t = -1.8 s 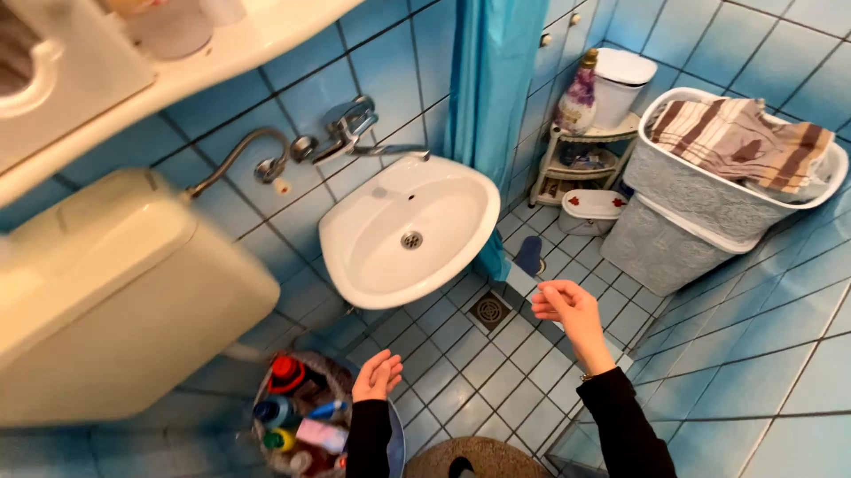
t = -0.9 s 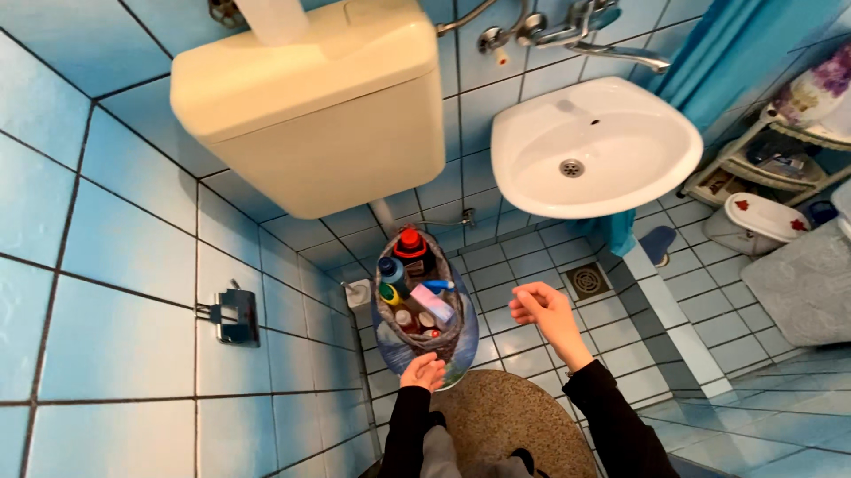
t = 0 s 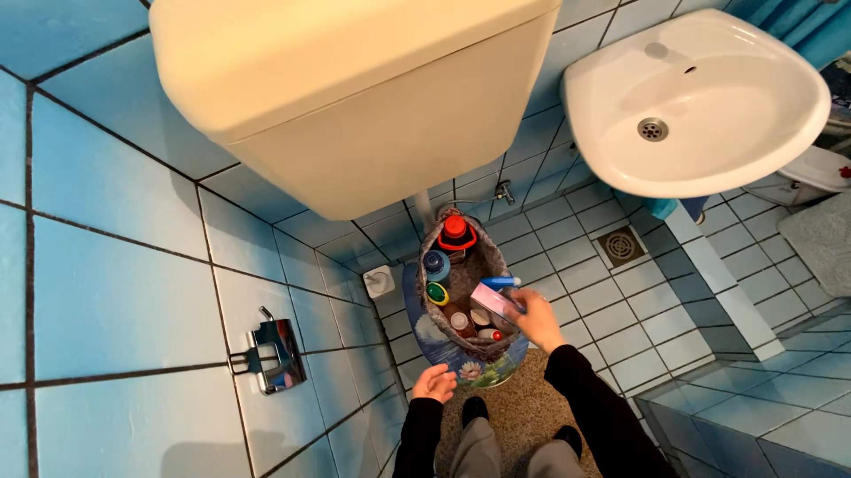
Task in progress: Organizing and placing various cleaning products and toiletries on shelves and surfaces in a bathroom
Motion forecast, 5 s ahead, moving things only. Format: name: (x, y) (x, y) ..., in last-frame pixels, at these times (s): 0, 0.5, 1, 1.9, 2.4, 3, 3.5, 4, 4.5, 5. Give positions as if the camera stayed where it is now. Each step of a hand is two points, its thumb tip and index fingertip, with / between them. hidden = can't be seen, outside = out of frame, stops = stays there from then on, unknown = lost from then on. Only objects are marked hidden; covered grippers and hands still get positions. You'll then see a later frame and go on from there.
blue disinfectant bottle: (436, 266) (436, 266) (436, 266) (451, 263) (455, 267) (498, 262) (680, 281) outside outside outside
pink and purple box: (496, 303) (493, 301) (493, 302) (495, 303) (496, 325) (496, 325) (496, 325) (496, 325) hidden hidden
left hand: (447, 377)/(447, 367) (461, 366)/(458, 357) (447, 321)/(441, 312) (454, 275)/(445, 257) (449, 274)/(445, 252) (490, 269)/(492, 235) (652, 272)/(671, 237) outside outside outside
right hand: (506, 308)/(512, 295) (497, 323)/(512, 300) (496, 324)/(510, 301) (501, 317)/(514, 293) (507, 289)/(521, 280) (517, 296)/(529, 257) (619, 315)/(653, 237) (780, 295)/(837, 244) outside outside

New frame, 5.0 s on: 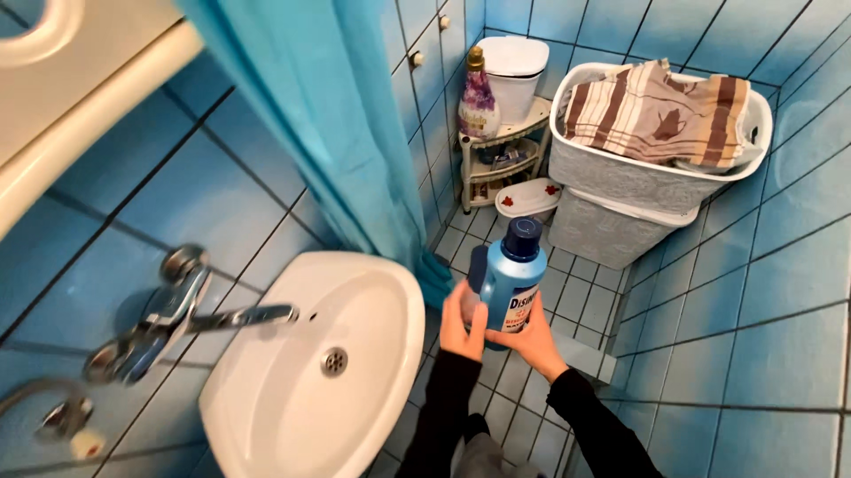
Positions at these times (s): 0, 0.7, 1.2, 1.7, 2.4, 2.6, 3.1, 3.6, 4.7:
blue disinfectant bottle: (511, 285) (519, 196) (510, 193) (490, 204) (480, 190) (481, 188) (481, 185) stops
left hand: (482, 306)/(462, 281) (531, 258)/(490, 233) (523, 236)/(482, 216) (514, 290)/(506, 287) (510, 274)/(509, 273) (510, 274)/(509, 273) (507, 270)/(506, 270) stops
right hand: (478, 334)/(519, 281) (506, 219)/(523, 200) (492, 221)/(510, 200) (480, 226)/(493, 213) (473, 206)/(487, 193) (474, 202)/(491, 187) (472, 194)/(489, 182) (469, 187)/(493, 178) (474, 188)/(484, 179)

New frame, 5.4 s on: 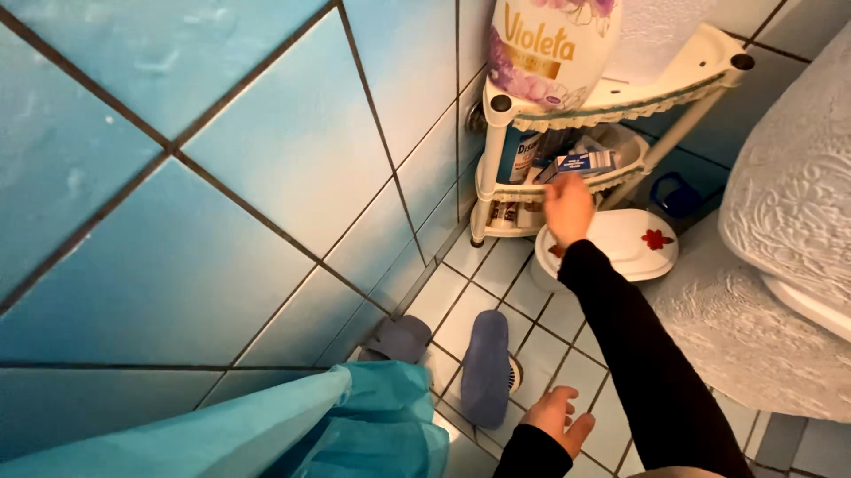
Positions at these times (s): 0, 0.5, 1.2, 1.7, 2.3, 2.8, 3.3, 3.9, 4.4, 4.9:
blue and white box with barcode: (582, 163) (572, 152) (556, 156) (602, 124) stops
left hand: (588, 411)/(577, 395) (590, 411)/(576, 392) (589, 400)/(577, 382) (580, 435)/(569, 413) outside unknown
right hand: (552, 188)/(556, 186) (580, 146)/(593, 129) (575, 153)/(583, 138) (553, 189)/(568, 200) outside/(790, 266) unknown

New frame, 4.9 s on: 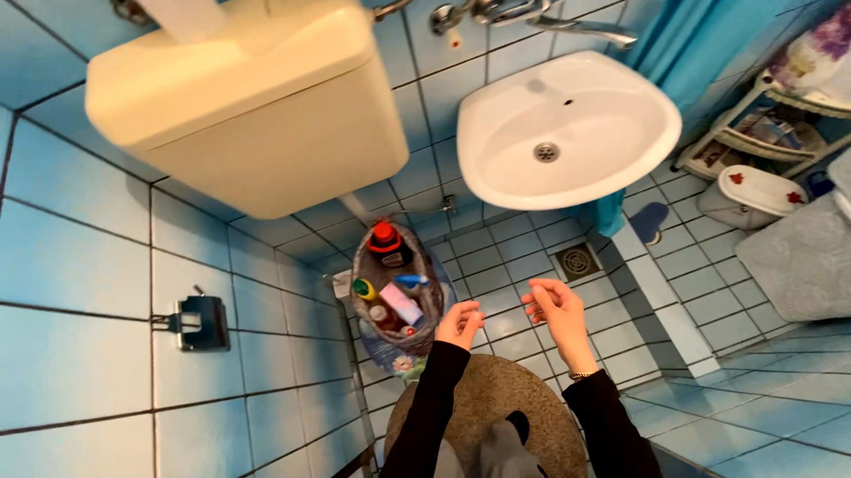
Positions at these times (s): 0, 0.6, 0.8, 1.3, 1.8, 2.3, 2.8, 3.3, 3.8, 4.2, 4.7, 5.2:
pink and purple box: (400, 303) (400, 303) (400, 303) (394, 291) (393, 290) (401, 291) (406, 278) (452, 292) (547, 287) (636, 264) (749, 204) (814, 162)
left hand: (477, 317)/(477, 306) (382, 339)/(381, 330) (363, 337)/(364, 328) (365, 332)/(365, 325) (367, 324)/(368, 316) (380, 328)/(381, 320) (390, 329)/(389, 317) (454, 327)/(431, 293) (547, 313)/(533, 293) (622, 286)/(612, 266) (700, 225)/(703, 202) (769, 181)/(765, 172)
right hand: (537, 289)/(531, 284) (422, 297)/(420, 294) (399, 308)/(398, 305) (409, 310)/(407, 308) (406, 302)/(409, 295) (400, 310)/(411, 290) (408, 292)/(430, 286) (445, 300)/(481, 295) (585, 296)/(603, 296) (667, 294)/(679, 279) (779, 225)/(785, 217) (849, 176)/(850, 172)

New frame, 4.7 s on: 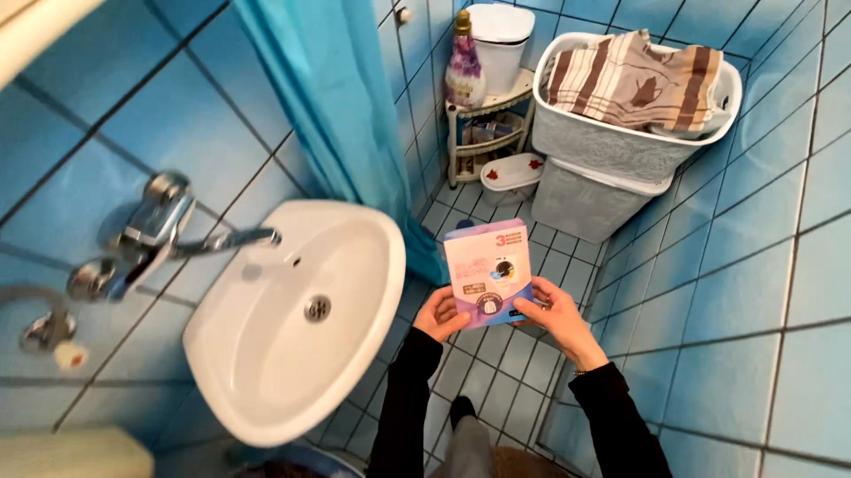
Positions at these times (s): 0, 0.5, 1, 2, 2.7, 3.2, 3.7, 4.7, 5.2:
pink and purple box: (489, 275) (511, 183) (528, 151) (493, 153) (509, 152) (501, 146) (498, 149) (494, 144) (511, 129)
left hand: (470, 318)/(460, 287) (493, 231)/(487, 219) (504, 206)/(487, 195) (491, 245)/(490, 246) (475, 233)/(474, 233) (473, 235)/(474, 236) (473, 237)/(473, 238) (473, 234)/(474, 235) (483, 237)/(482, 238)
right hand: (514, 300)/(516, 280) (532, 207)/(534, 197) (541, 169)/(544, 159) (498, 167)/(507, 161) (512, 168)/(519, 161) (508, 157)/(510, 148) (494, 158)/(512, 146) (487, 156)/(507, 149) (499, 170)/(498, 176)

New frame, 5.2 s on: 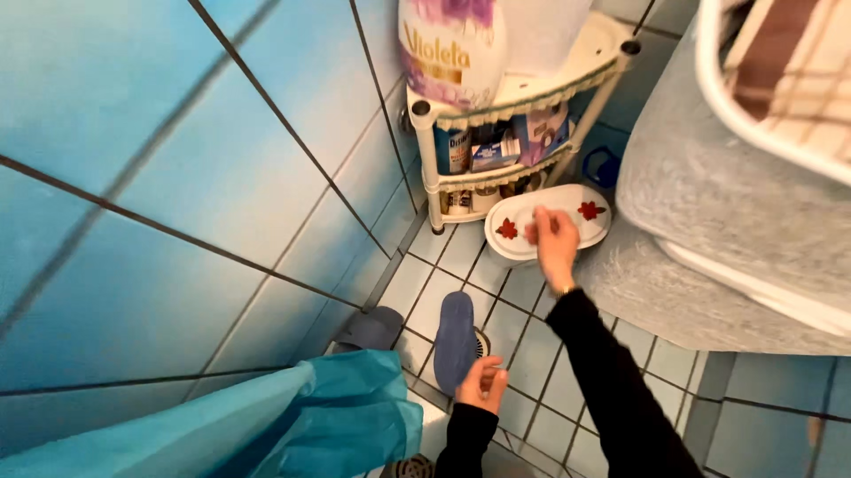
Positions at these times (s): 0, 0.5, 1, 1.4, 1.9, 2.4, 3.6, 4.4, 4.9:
left hand: (502, 372)/(501, 363) (491, 416)/(489, 398) outside unknown
right hand: (539, 208)/(535, 219) (673, 256)/(642, 278) unknown

